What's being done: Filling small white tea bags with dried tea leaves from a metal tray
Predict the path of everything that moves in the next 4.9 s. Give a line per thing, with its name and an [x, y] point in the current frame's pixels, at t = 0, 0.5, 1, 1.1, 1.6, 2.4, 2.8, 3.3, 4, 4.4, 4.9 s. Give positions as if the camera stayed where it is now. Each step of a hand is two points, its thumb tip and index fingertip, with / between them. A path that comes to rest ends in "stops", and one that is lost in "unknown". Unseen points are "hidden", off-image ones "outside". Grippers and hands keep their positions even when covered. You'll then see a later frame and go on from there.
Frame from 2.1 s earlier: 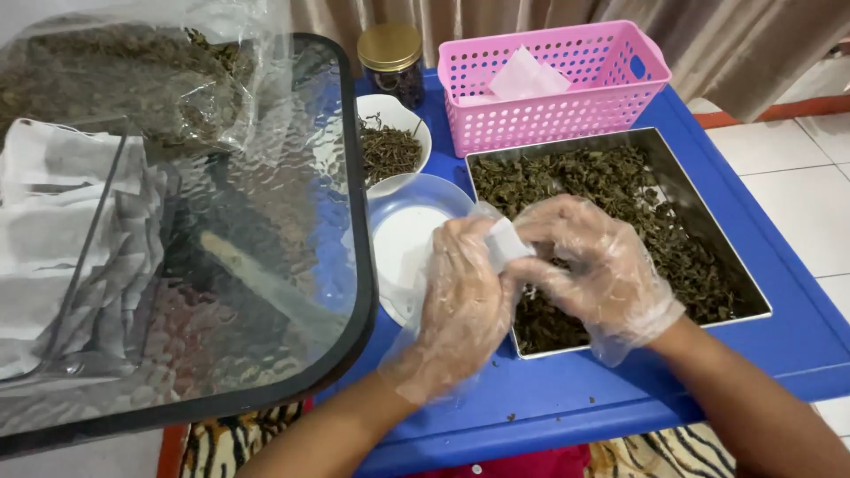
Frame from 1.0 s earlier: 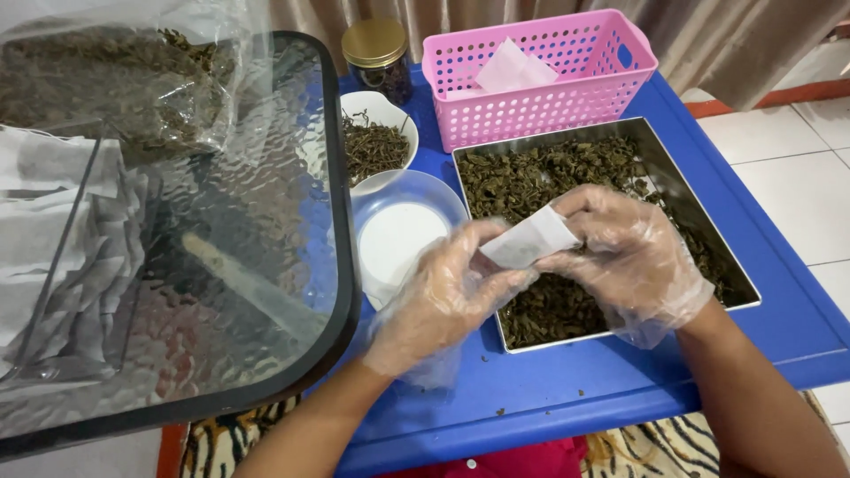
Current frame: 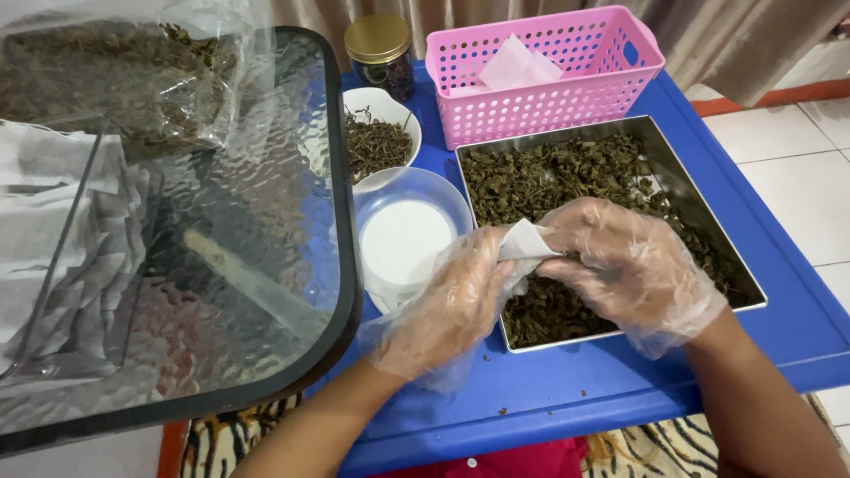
small white tea bag: [525, 244] [523, 250] [515, 249] [515, 250] [515, 255] [512, 251] [512, 251] [523, 262] [533, 271] [531, 266] [530, 265]
pinch of dried tea leaves: hidden hidden hidden hidden hidden hidden hidden [577, 253] [566, 257] [559, 259] [556, 259]
left hand: [512, 276]/[535, 253] [523, 274]/[515, 245] [506, 274]/[516, 252] [506, 276]/[514, 250] [535, 278]/[515, 236] [525, 274]/[513, 234] [524, 269]/[513, 235] [526, 283]/[508, 230] [488, 268]/[508, 254] [521, 274]/[514, 234] [533, 282]/[514, 236]
right hand: [538, 275]/[534, 246] [541, 277]/[544, 263] [551, 282]/[539, 262] [554, 281]/[538, 269] [573, 270]/[535, 257] [540, 309]/[542, 289] [539, 286]/[534, 274] [573, 254]/[585, 251] [556, 277]/[550, 265] [567, 257]/[557, 243] [563, 259]/[560, 251]

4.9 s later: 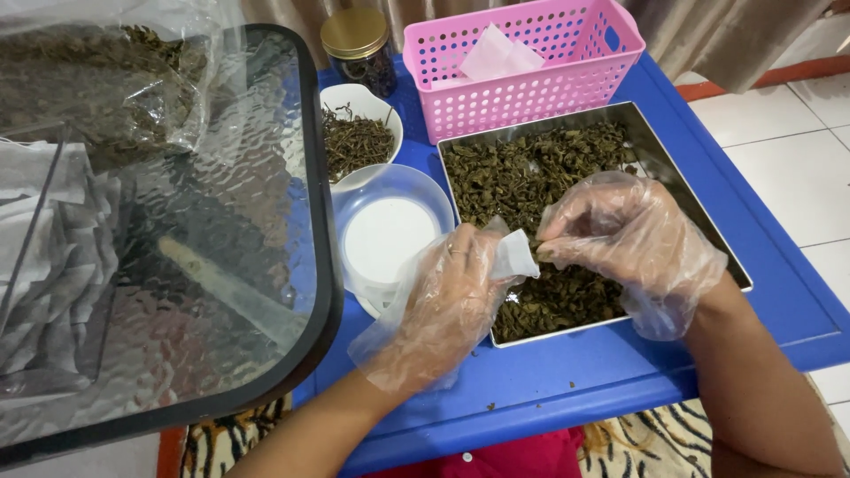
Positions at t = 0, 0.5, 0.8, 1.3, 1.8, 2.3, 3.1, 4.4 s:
small white tea bag: [514, 256] [493, 244] [497, 248] [504, 259] [495, 259] [505, 266] [506, 246] [498, 244]
pinch of dried tea leaves: [538, 250] [513, 236] [513, 239] [514, 243] hidden hidden hidden hidden
left hand: [518, 274]/[497, 228] [503, 256]/[478, 214] [516, 268]/[480, 219] [489, 248]/[495, 240] [473, 242]/[478, 243] [487, 247]/[489, 238] [520, 268]/[511, 232] [501, 270]/[496, 215]
right hand: [545, 250]/[542, 241] [529, 276]/[533, 234] [511, 260]/[518, 244] [532, 246]/[524, 232] [515, 283]/[508, 247] [514, 270]/[518, 251] [527, 258]/[525, 244] [555, 239]/[554, 231]

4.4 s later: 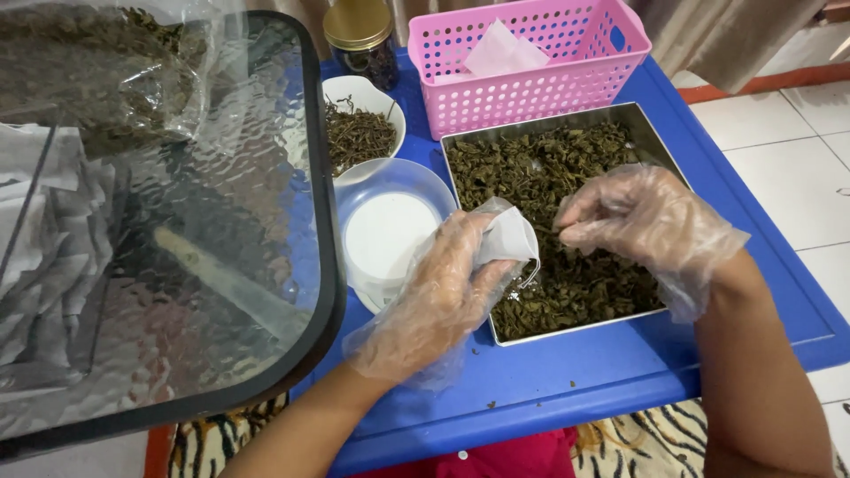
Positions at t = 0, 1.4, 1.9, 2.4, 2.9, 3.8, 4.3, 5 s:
small white tea bag: [507, 240] [512, 236] [522, 252] [514, 265] [510, 240] [497, 233] [513, 239] [469, 212]
left hand: [511, 267]/[506, 211] [513, 259]/[503, 218] [510, 250]/[509, 239] [498, 246]/[501, 252] [503, 242]/[513, 229] [484, 232]/[482, 218] [502, 253]/[501, 225] [458, 234]/[459, 190]
right hand: [562, 237]/[561, 229] [532, 272]/[526, 231] [539, 260]/[546, 239] [529, 287]/[526, 259] [552, 249]/[563, 221] [545, 247]/[541, 247] [498, 180]/[495, 184] [484, 127]/[472, 109]

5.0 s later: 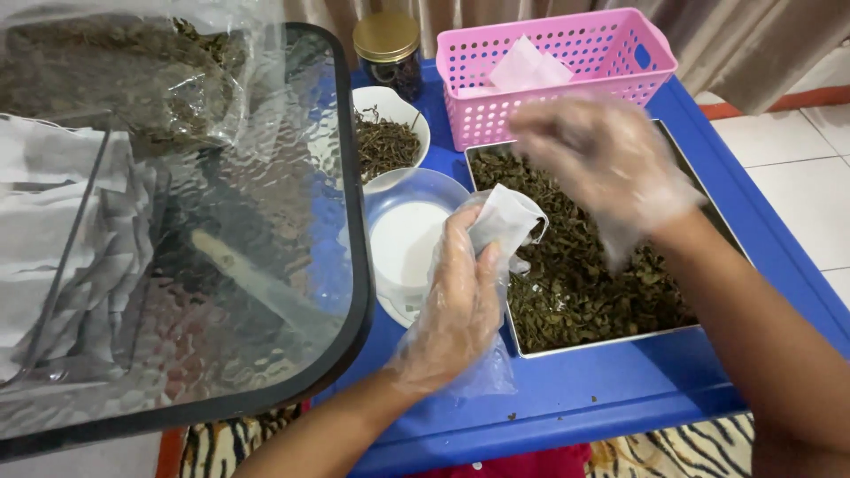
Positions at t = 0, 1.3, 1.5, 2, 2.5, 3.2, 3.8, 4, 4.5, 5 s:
small white tea bag: [503, 226] [513, 226] [507, 223] [505, 222] [517, 232] [541, 252] [542, 252] [540, 253] [550, 260] [504, 227]
left hand: [493, 247]/[492, 204] [512, 251]/[519, 227] [511, 246]/[514, 223] [509, 248]/[506, 221] [522, 259]/[513, 218] [535, 279]/[537, 232] [535, 279]/[538, 238] [536, 277]/[538, 239] [544, 287]/[546, 240] [508, 250]/[503, 209]
right hand: [517, 142]/[504, 123] [624, 261]/[609, 248] [615, 277]/[611, 248] [581, 265]/[567, 246] [582, 221]/[573, 213] [587, 240]/[586, 237] [578, 255]/[574, 234] [585, 241]/[581, 216] [488, 172]/[479, 173] [554, 153]/[530, 135]

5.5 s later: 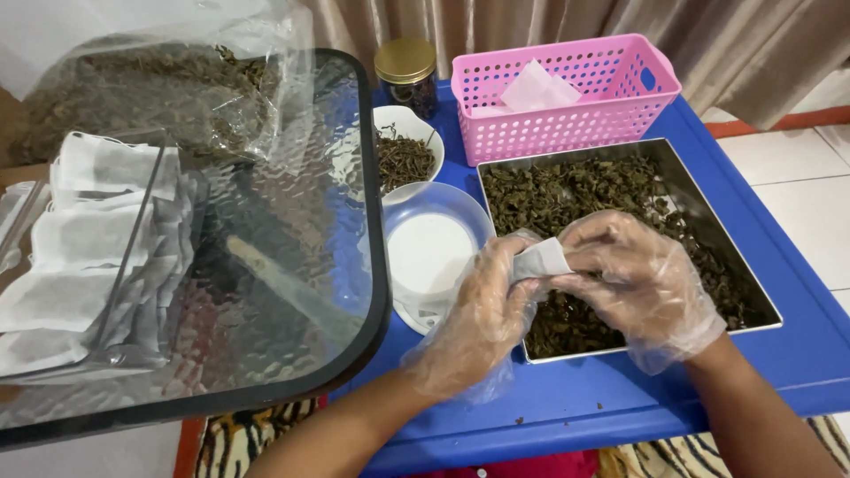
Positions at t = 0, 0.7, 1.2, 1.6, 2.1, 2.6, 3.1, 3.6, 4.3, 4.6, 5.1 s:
small white tea bag: [539, 262] [561, 274] [560, 268] [540, 288] [539, 276] [518, 296] [438, 256] [411, 257] stops
left hand: [530, 285]/[537, 245] [544, 294]/[552, 261] [548, 272]/[551, 247] [535, 267]/[536, 266] [548, 279]/[550, 252] [532, 278]/[535, 270] [383, 219]/[408, 229] [282, 241]/[309, 198] stops
right hand: [554, 287]/[556, 265] [580, 255]/[576, 254] [571, 268]/[568, 252] [579, 284]/[547, 264] [562, 275]/[567, 266] [556, 276]/[554, 264] [463, 226]/[461, 225] [529, 173]/[526, 169] [604, 141]/[599, 129] [598, 144]/[596, 129] [592, 147]/[590, 133]

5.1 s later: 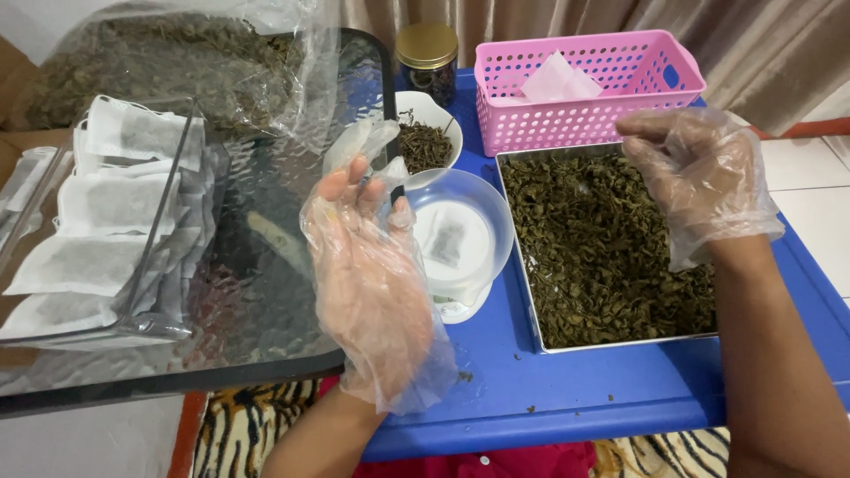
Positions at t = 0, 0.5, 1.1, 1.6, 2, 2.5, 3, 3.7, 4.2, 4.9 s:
small white tea bag: [445, 239] [445, 239] [447, 239] [514, 252] [515, 257] [523, 257] [519, 248] [490, 253] [10, 238] hidden
left hand: [324, 219]/[340, 180] [341, 210]/[361, 177] [400, 201]/[416, 175] [508, 230]/[512, 228] [501, 229]/[508, 236] [491, 223]/[498, 229] [506, 222]/[509, 229] [472, 249]/[463, 259] outside [109, 242]/[140, 282]
right hand: [624, 140]/[623, 125] [475, 217]/[475, 195] [484, 216]/[476, 226] [536, 226]/[527, 213] [544, 217]/[543, 215] [538, 225]/[531, 222] [531, 217]/[538, 201] [538, 206]/[546, 208] [538, 198]/[544, 197] [566, 187]/[569, 183]

